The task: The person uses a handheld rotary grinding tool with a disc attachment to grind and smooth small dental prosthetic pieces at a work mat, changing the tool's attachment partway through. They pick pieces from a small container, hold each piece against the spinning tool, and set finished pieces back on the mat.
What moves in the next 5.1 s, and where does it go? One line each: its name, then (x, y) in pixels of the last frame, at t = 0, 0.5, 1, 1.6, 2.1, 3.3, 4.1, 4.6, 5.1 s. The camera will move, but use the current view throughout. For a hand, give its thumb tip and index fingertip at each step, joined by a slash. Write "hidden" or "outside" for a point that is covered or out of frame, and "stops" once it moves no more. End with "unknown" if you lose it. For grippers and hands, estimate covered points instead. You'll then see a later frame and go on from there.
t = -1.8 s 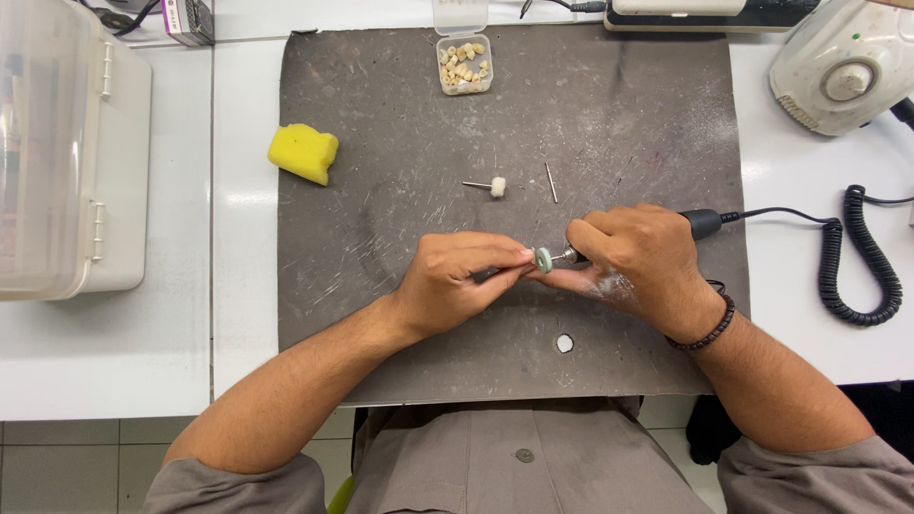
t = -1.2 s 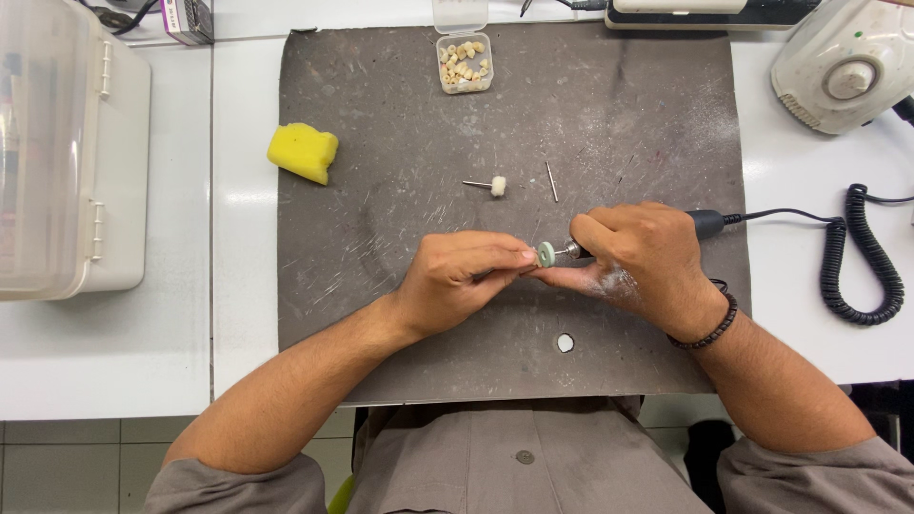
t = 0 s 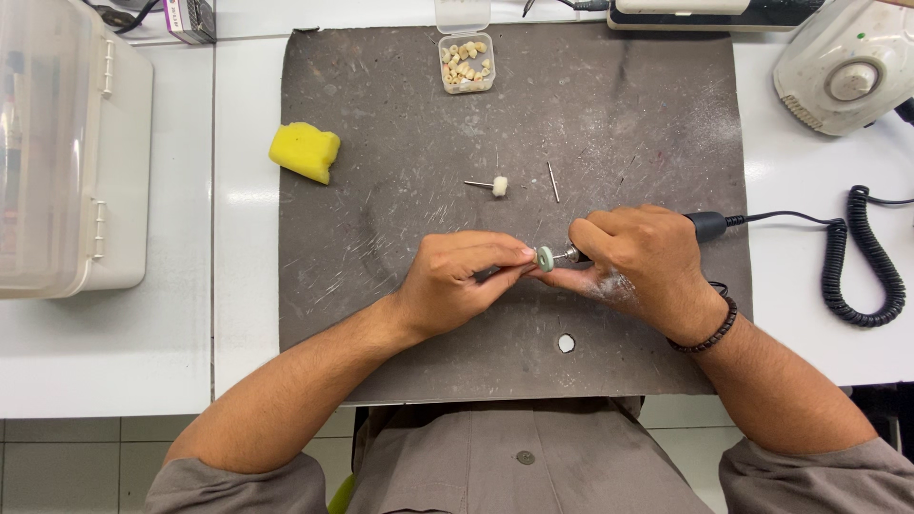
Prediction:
black rotary tool with green disc: (636, 240) (639, 238) (639, 240) (640, 240) (640, 239) (637, 240) (630, 250) (618, 259) (619, 258)
small ivory dental bridge: (536, 261) (537, 261) (536, 260) (536, 261) (538, 263) (541, 263) (540, 239) (532, 253) (524, 243)
left hand: (525, 274)/(529, 257) (525, 274)/(531, 257) (526, 274)/(530, 257) (526, 278)/(531, 262) (525, 279)/(530, 263) (519, 269)/(529, 258) (521, 260)/(528, 238) (527, 271)/(534, 242) (519, 251)/(523, 238)
right hand: (537, 273)/(603, 259) (537, 276)/(604, 258) (537, 276)/(605, 258) (538, 279)/(605, 260) (539, 278)/(607, 258) (542, 270)/(612, 261) (550, 254)/(560, 233) (544, 265)/(548, 246) (545, 259)/(550, 240)

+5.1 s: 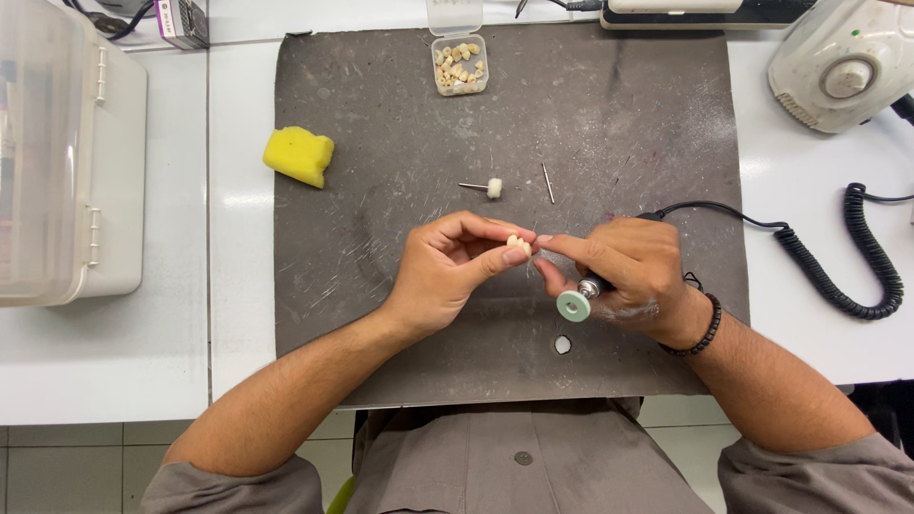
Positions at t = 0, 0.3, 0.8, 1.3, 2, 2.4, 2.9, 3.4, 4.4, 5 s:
black rotary tool with green disc: (613, 260) (611, 261) (618, 252) (640, 241) stops
small ivory dental bridge: (518, 246) (524, 250) (530, 242) (540, 268) stops
left hand: (514, 254)/(517, 240) (516, 262)/(521, 243) (513, 252)/(526, 243) (530, 282)/(535, 268) stops
right hand: (539, 262)/(544, 242) (539, 262)/(544, 247) (542, 258)/(553, 244) (532, 270)/(609, 259) (533, 281)/(608, 261) (536, 285)/(609, 261) (537, 286)/(612, 259) (535, 287)/(609, 262) (534, 279)/(610, 262) (534, 278)/(607, 261)

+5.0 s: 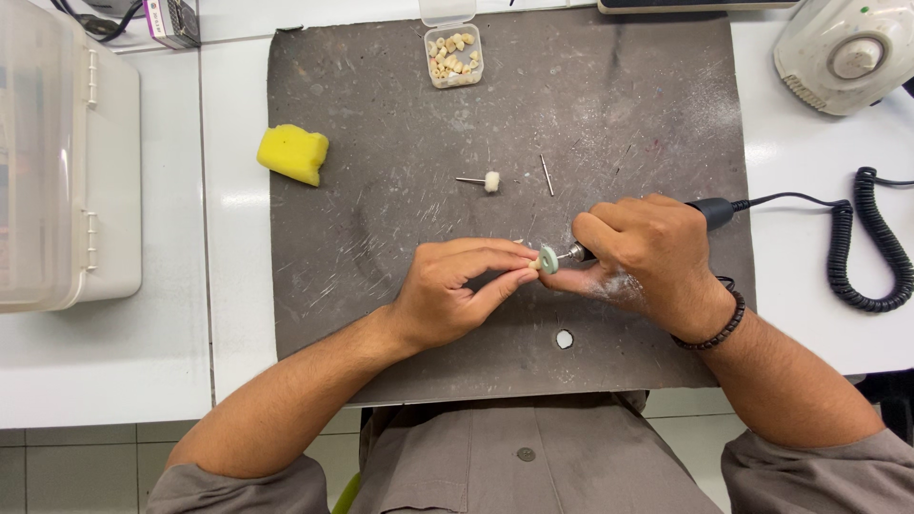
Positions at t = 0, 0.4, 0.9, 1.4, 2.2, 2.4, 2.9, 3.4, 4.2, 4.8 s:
black rotary tool with green disc: (641, 234) (640, 234) (639, 235) (640, 235) (614, 255) (616, 252) (639, 231) stops
small ivory dental bridge: (534, 264) (533, 264) (535, 266) (535, 266) (520, 243) (523, 247) (535, 261) (530, 267) stops
left hand: (526, 279)/(530, 264) (525, 279)/(529, 267) (526, 280)/(530, 266) (527, 282)/(531, 268) (513, 255)/(519, 230) (512, 258)/(516, 237) (526, 276)/(528, 252) (530, 284)/(523, 266) stops
right hand: (533, 272)/(607, 254) (533, 274)/(608, 255) (533, 274)/(610, 254) (533, 278)/(607, 254) (535, 263)/(541, 243) (538, 265)/(545, 240) (537, 262)/(606, 249) stops

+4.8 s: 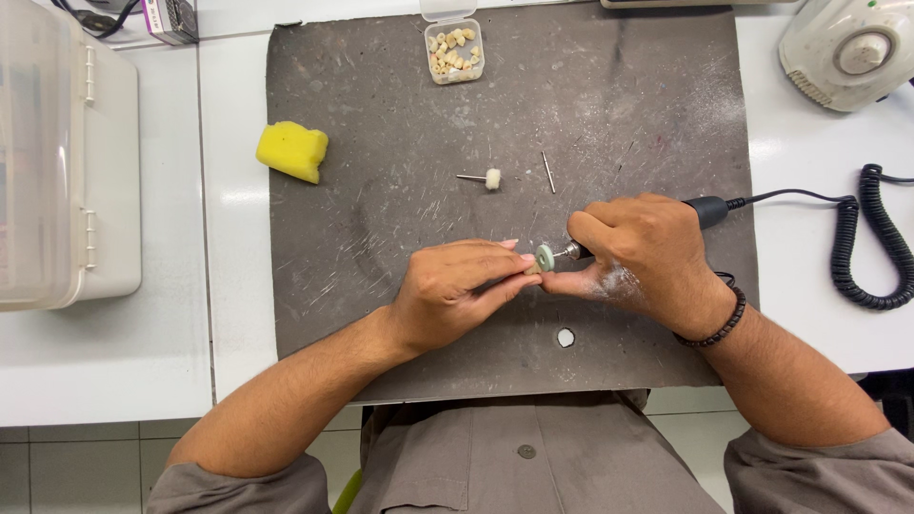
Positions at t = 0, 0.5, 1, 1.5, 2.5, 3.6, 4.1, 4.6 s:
left hand: (530, 286)/(528, 264) (529, 282)/(527, 263) (530, 284)/(528, 263) (527, 285)/(525, 265) (528, 284)/(526, 265) (528, 282)/(529, 263) (525, 279)/(525, 259) (519, 269)/(523, 248)

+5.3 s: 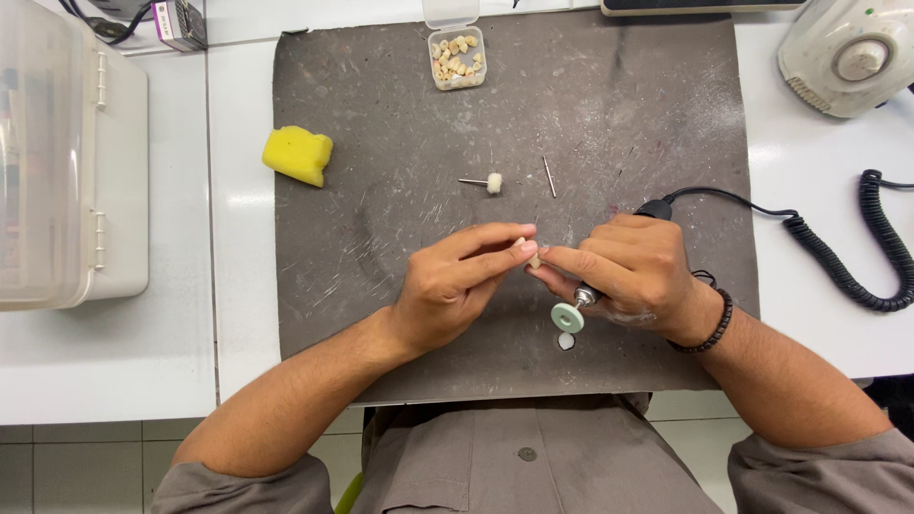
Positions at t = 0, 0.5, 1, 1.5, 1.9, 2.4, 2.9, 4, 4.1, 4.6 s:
black rotary tool with green disc: (615, 261) (867, 160) outside outside outside outside outside (525, 149) (530, 155) (533, 185)
small ivory dental bridge: (527, 253) (511, 229) (521, 260) (518, 256) (518, 256) (520, 256) (519, 234) hidden hidden hidden
left hand: (517, 263)/(533, 246) (504, 249)/(510, 237) (517, 274)/(526, 255) (515, 270)/(523, 252) (514, 271)/(523, 252) (514, 271)/(522, 254) (516, 249)/(516, 231) (583, 133)/(583, 167) (585, 148)/(584, 183) (575, 215)/(526, 256)
right hand: (538, 269)/(549, 256) (758, 140)/(804, 147) outside outside outside outside outside (519, 208)/(528, 194) (519, 212)/(527, 202) (542, 291)/(566, 275)

